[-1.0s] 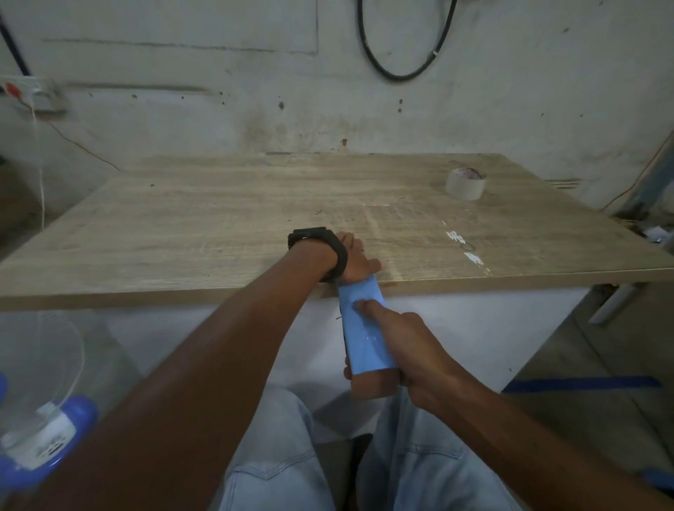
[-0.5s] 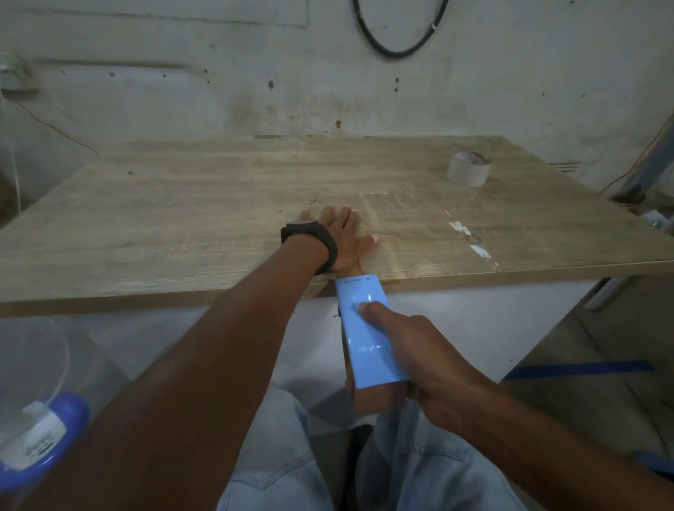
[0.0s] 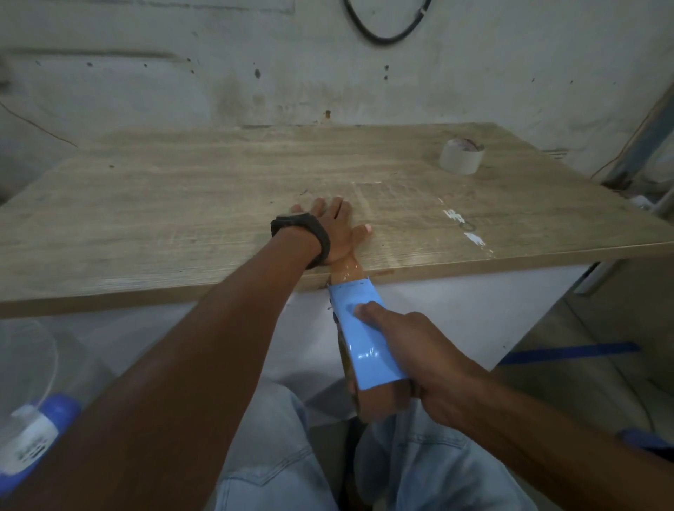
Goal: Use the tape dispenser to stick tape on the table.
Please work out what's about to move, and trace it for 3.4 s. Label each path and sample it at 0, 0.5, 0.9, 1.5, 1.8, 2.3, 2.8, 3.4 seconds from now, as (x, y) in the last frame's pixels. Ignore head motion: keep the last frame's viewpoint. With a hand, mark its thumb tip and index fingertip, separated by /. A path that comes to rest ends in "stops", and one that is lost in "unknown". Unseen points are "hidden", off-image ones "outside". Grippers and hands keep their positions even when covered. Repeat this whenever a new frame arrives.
blue tape dispenser with brown tape roll: (368, 347) (386, 335) (372, 348) (414, 202) (388, 179) (389, 183) (391, 182) (384, 184)
left hand: (367, 226)/(345, 200) (367, 227)/(344, 200) (367, 226)/(345, 201) (358, 219)/(343, 212) (353, 214)/(339, 206) (353, 213)/(338, 200) (349, 214)/(339, 200) (357, 224)/(348, 215)
right hand: (350, 308)/(354, 335) (368, 289)/(366, 315) (350, 307)/(353, 326) (400, 207)/(416, 216) (375, 193)/(395, 197) (377, 195)/(375, 198) (374, 214)/(373, 218) (354, 243)/(371, 202)

